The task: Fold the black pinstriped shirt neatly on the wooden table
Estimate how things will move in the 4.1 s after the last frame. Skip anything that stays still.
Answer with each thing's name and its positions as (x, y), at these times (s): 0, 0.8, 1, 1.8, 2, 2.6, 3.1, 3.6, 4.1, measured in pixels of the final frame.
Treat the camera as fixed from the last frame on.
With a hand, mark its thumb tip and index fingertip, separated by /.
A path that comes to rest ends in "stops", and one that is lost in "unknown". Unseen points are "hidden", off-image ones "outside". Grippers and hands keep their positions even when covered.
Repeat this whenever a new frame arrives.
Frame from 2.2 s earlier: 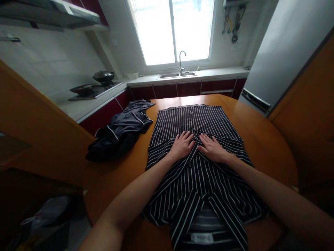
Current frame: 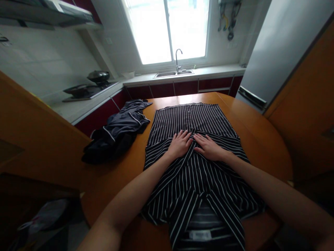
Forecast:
left hand: (192, 139)/(191, 133) (188, 133)/(190, 128) (189, 134)/(189, 128) (161, 158)/(159, 147) (166, 164)/(168, 151) (180, 189)/(187, 167) (182, 234)/(195, 197) (168, 238)/(193, 222) (175, 210)/(175, 213)

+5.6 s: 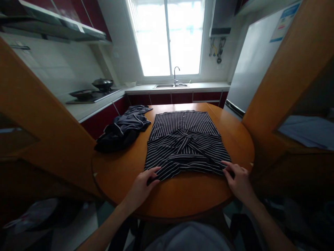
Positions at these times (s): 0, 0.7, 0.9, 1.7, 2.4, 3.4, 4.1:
left hand: (156, 180)/(160, 168) (151, 184)/(150, 185) (150, 181)/(149, 185) (188, 184)/(192, 166) (182, 171)/(188, 162) (190, 177)/(193, 162) unknown
right hand: (226, 169)/(222, 162) (231, 174)/(230, 176) (231, 173)/(231, 176) (192, 178)/(189, 163) (207, 165)/(203, 159) (198, 167)/(193, 157) (201, 178)/(200, 160)

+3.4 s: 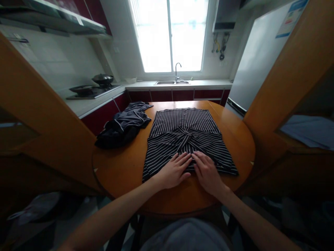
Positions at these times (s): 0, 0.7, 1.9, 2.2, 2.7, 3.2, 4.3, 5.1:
right hand: (198, 164)/(193, 155) (201, 176)/(200, 158) (211, 172)/(214, 156) (211, 172)/(214, 156) (212, 172)/(214, 156) (212, 172)/(214, 156) (194, 181)/(190, 163) (210, 168)/(197, 162)

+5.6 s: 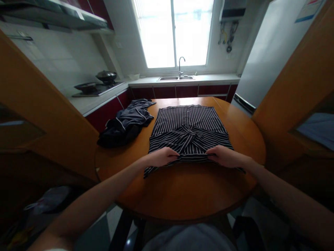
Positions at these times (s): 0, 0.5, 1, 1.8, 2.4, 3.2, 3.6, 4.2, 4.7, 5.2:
black pinstriped shirt: (190, 135) (189, 131) (188, 130) (189, 130) (189, 130) (188, 125) stops
left hand: (178, 159)/(178, 163) (175, 146)/(177, 148) (159, 146)/(167, 143) (161, 141)/(155, 145) (176, 140)/(173, 143) (176, 124)/(173, 127) (176, 124)/(174, 126) (177, 122)/(179, 118) (152, 143)/(155, 142) (149, 142)/(150, 145)
right hand: (209, 158)/(208, 162) (206, 146)/(202, 145) (220, 158)/(213, 140) (223, 138)/(224, 141) (206, 140)/(207, 144) (202, 122)/(203, 124) (199, 122)/(199, 123) (196, 120)/(195, 118) (226, 140)/(221, 140) (231, 138)/(230, 140)

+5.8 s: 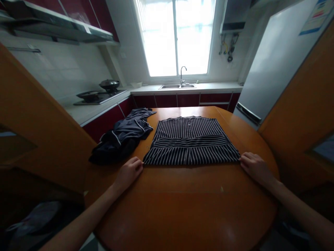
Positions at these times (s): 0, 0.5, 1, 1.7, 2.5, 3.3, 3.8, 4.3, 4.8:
black pinstriped shirt: (189, 141) (189, 142) (188, 150) (188, 151) (188, 149) stops
left hand: (143, 165)/(142, 168) (148, 165)/(145, 165) (136, 179)/(131, 183) (163, 148)/(160, 150) (168, 147)/(168, 141) (166, 147)/(164, 145) (161, 144)/(158, 146) (160, 143)/(159, 140) (187, 156)/(188, 148)
right hand: (242, 161)/(241, 164) (239, 160)/(240, 161) (247, 174)/(247, 177) (217, 146)/(219, 147) (213, 139)/(213, 135) (212, 143)/(211, 140) (220, 142)/(219, 143) (217, 138)/(217, 138) (191, 152)/(190, 144)

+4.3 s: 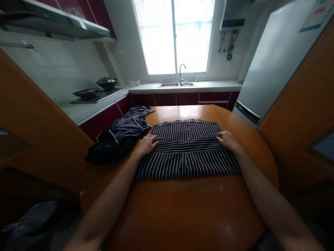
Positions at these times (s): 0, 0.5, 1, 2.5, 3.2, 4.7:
left hand: (159, 142)/(158, 138) (185, 155)/(187, 147) unknown
right hand: (216, 137)/(216, 136) (189, 151)/(189, 143) (208, 142)/(211, 137) (201, 146)/(202, 139) (230, 159)/(233, 150) (249, 172)/(238, 167)

